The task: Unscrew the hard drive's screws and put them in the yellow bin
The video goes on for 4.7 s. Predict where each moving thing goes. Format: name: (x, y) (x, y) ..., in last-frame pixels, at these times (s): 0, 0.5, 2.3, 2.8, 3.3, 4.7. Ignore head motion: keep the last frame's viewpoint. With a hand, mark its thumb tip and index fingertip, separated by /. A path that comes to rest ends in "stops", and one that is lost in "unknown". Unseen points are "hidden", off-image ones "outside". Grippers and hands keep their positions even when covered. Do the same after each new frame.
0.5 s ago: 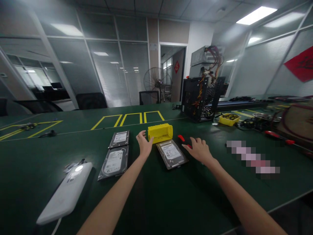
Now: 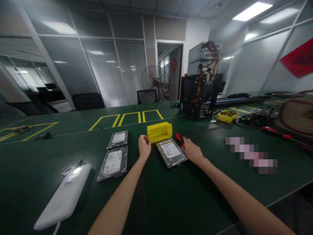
right hand: (183, 145)/(184, 138) (180, 147)/(178, 138) unknown

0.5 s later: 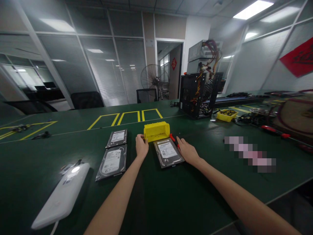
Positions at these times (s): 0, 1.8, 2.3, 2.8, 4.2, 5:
brown-grey hard drive with white label: (168, 152) (166, 153) (166, 153) (166, 153) (166, 153) (160, 148)

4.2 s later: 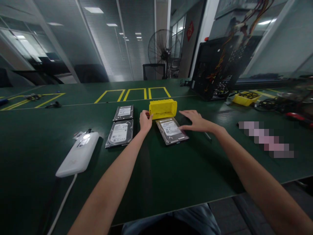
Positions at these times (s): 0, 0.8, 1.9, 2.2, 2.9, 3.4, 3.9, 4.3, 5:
brown-grey hard drive with white label: (172, 131) (167, 125) stops
left hand: (152, 115)/(150, 114) (149, 116)/(148, 111) (150, 115)/(149, 111) (149, 115)/(146, 111) (159, 115)/(159, 115) (156, 115)/(156, 116) stops
right hand: (179, 128)/(179, 112) (164, 140)/(164, 120) (172, 112)/(171, 110) (173, 110)/(176, 107) (177, 109)/(177, 109) (179, 109)/(182, 103) (177, 111)/(176, 109) (177, 110)/(180, 103) (174, 113)/(170, 106)

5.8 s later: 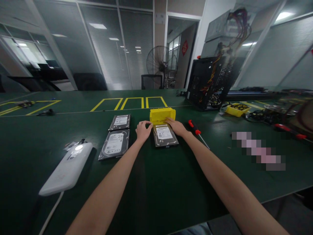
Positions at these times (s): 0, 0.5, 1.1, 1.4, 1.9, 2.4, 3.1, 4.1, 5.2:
right hand: (169, 125)/(165, 121) (168, 125)/(163, 121) (168, 127)/(159, 122) (168, 127)/(159, 122) (171, 124)/(169, 125) (173, 124)/(171, 122) (172, 126)/(171, 125) stops

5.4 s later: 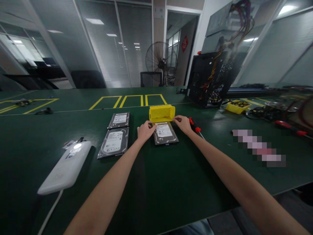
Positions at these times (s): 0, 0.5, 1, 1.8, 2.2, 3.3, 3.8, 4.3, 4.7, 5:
left hand: (156, 124)/(152, 123) (158, 126)/(152, 124) (157, 125)/(152, 124) (154, 124)/(153, 124) (149, 123)/(151, 122) stops
right hand: (174, 120)/(173, 120) (153, 120)/(153, 120) stops

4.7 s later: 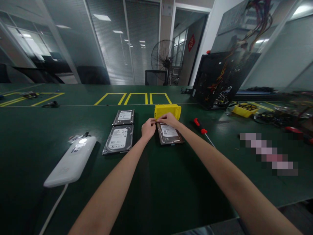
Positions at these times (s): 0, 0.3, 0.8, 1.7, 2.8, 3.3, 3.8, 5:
red and black screwdriver: (204, 131) (204, 131) (204, 131) (204, 131) (204, 131) (204, 131) (204, 131) (166, 100)
right hand: (158, 121)/(157, 121) (158, 121)/(157, 121) (159, 122)/(157, 121) (159, 122)/(157, 122) (161, 122)/(156, 121) (165, 118)/(160, 113) (193, 125)/(199, 122) (167, 90)/(171, 81)

